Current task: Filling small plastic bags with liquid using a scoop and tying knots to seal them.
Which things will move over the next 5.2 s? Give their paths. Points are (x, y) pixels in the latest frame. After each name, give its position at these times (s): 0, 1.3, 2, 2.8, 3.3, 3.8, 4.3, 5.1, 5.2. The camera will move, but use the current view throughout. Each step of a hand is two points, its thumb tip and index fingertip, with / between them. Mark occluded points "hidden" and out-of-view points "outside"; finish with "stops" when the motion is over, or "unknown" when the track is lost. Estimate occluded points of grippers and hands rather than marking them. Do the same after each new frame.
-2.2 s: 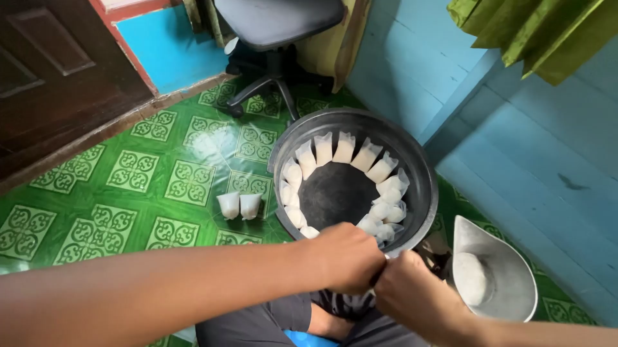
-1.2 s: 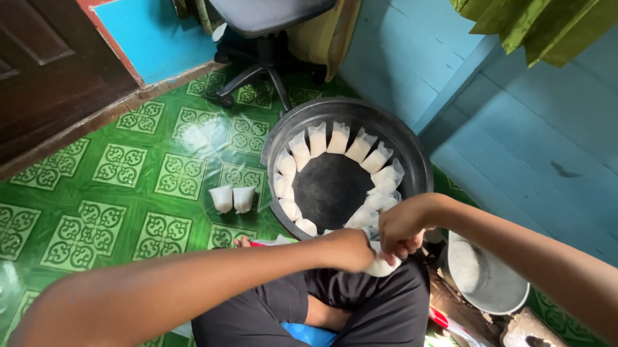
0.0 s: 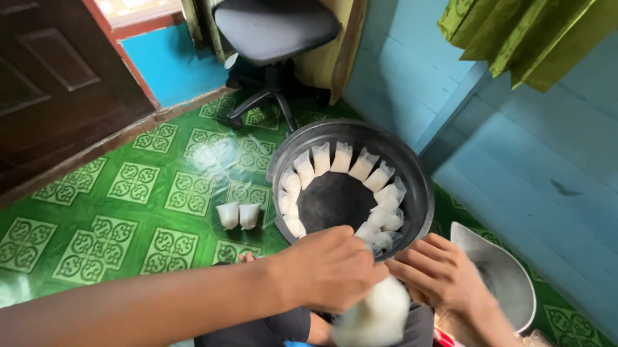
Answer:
small plastic bag with white filling: (375, 313) (342, 272) (340, 271) (341, 272) stops
left hand: (362, 275)/(356, 278) (332, 265)/(326, 276) (336, 258)/(340, 268) (340, 262)/(342, 260) (341, 263)/(342, 259) (337, 262)/(334, 252) (340, 267)/(338, 255) (347, 262)/(345, 262) (346, 262)/(343, 261)
right hand: (406, 281)/(387, 265) (353, 264)/(356, 277) (349, 260)/(343, 268) (345, 260)/(347, 257) (339, 264)/(340, 253) (346, 259)/(340, 262) (345, 266)/(341, 268) stops

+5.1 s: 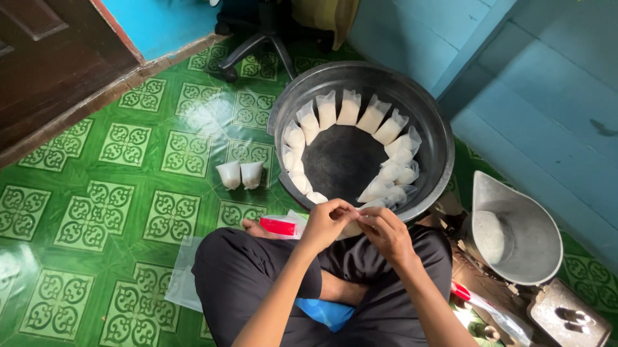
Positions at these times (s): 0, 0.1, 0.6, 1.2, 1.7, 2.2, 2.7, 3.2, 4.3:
left hand: (361, 212)/(358, 212) (359, 212)/(355, 212) (344, 207)/(340, 209) (357, 227)/(353, 214) (351, 215)/(345, 221) (352, 214)/(341, 222) (356, 210)/(347, 216) (362, 216)/(347, 213) (349, 222)/(345, 198)
right hand: (355, 218)/(359, 219) (356, 215)/(360, 217) (364, 214)/(368, 222) (365, 219)/(365, 219) (360, 219)/(365, 226) (370, 217)/(369, 226) (361, 211)/(366, 225) (355, 217)/(360, 215) (358, 215)/(354, 216)

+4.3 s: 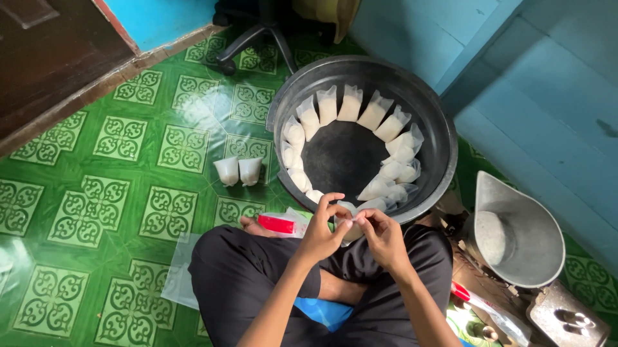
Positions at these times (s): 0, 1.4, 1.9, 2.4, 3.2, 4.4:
small plastic bag with white filling: (351, 230) (347, 228) (345, 229) (345, 229) (340, 217) (341, 220)
left hand: (349, 223)/(345, 198) (349, 220)/(348, 220) (348, 221)/(342, 222) (343, 217)/(341, 222) (332, 202)/(327, 210) (340, 212)/(330, 216)

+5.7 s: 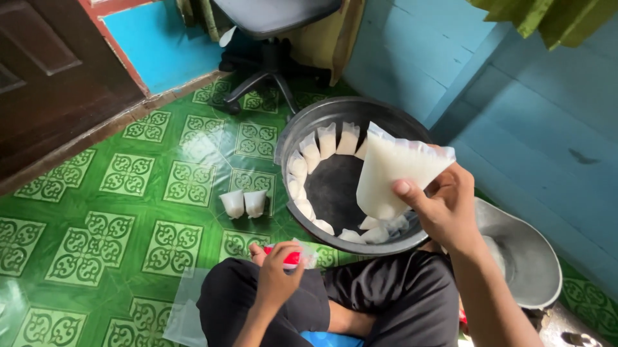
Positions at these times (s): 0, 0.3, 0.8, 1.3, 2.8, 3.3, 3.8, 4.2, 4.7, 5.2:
small plastic bag with white filling: (396, 173) (358, 177) (268, 205) (252, 193) (243, 179) stops
small plastic bag with white filling: (348, 140) (348, 140) (348, 140) (348, 140) (349, 138) (350, 132) (367, 140) (366, 213) (378, 221) (371, 243)
left hand: (303, 258)/(302, 249) (295, 258)/(291, 256) (313, 258)/(304, 263) (322, 276)/(314, 278) unknown
right hand: (399, 184)/(408, 155) (361, 177)/(356, 160) (262, 205)/(259, 205) (234, 212)/(245, 186) (356, 137)/(362, 133) (357, 128)/(356, 128) (378, 128)/(383, 131) (378, 202)/(383, 205) (405, 261)/(391, 223) (391, 265)/(374, 249)

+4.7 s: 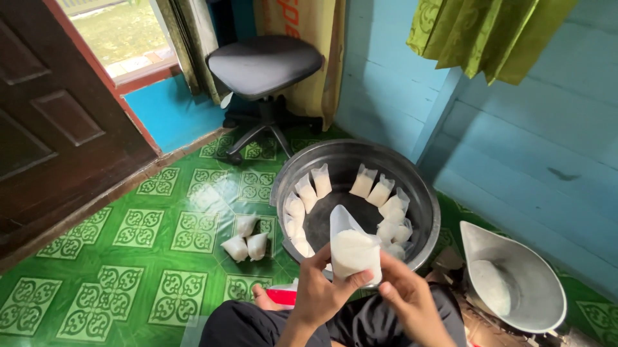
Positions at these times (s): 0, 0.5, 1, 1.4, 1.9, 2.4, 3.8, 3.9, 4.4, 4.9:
small plastic bag with white filling: (353, 249) (348, 269) (359, 299) (365, 307) (361, 326) outside (364, 305) (367, 307) (353, 303) (343, 321)
left hand: (371, 274)/(359, 251) (379, 290)/(368, 261) (380, 328)/(374, 293) (387, 321)/(380, 301) (388, 338)/(380, 333) outside (382, 346)/(374, 312) (384, 335)/(366, 326) (375, 315)/(363, 298) (371, 333)/(360, 328)
right hand: (381, 285)/(370, 251) (371, 291)/(357, 278) (386, 312)/(391, 307) (394, 320)/(383, 300) (356, 316)/(383, 313) (366, 341)/(400, 339) unknown

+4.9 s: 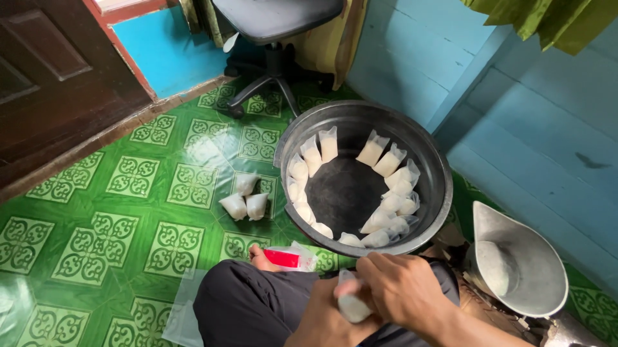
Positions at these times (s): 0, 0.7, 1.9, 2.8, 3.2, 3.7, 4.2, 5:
small plastic bag with white filling: (351, 299) (375, 311) (368, 250) (366, 254) (375, 247) (365, 254) (369, 260) (372, 269)
left hand: (383, 315)/(370, 309) (399, 328)/(382, 313) (369, 242)/(368, 238) (351, 247)/(347, 244) (357, 235)/(354, 241) (355, 242)/(351, 245) (349, 247)/(350, 248) (356, 257)/(352, 263)
right hand: (339, 288)/(374, 283) (376, 297)/(410, 287) (382, 236)/(378, 235) (374, 238)/(375, 238) (380, 247)/(384, 236) (367, 253)/(373, 244) (378, 254)/(386, 252) (391, 259)/(400, 270)

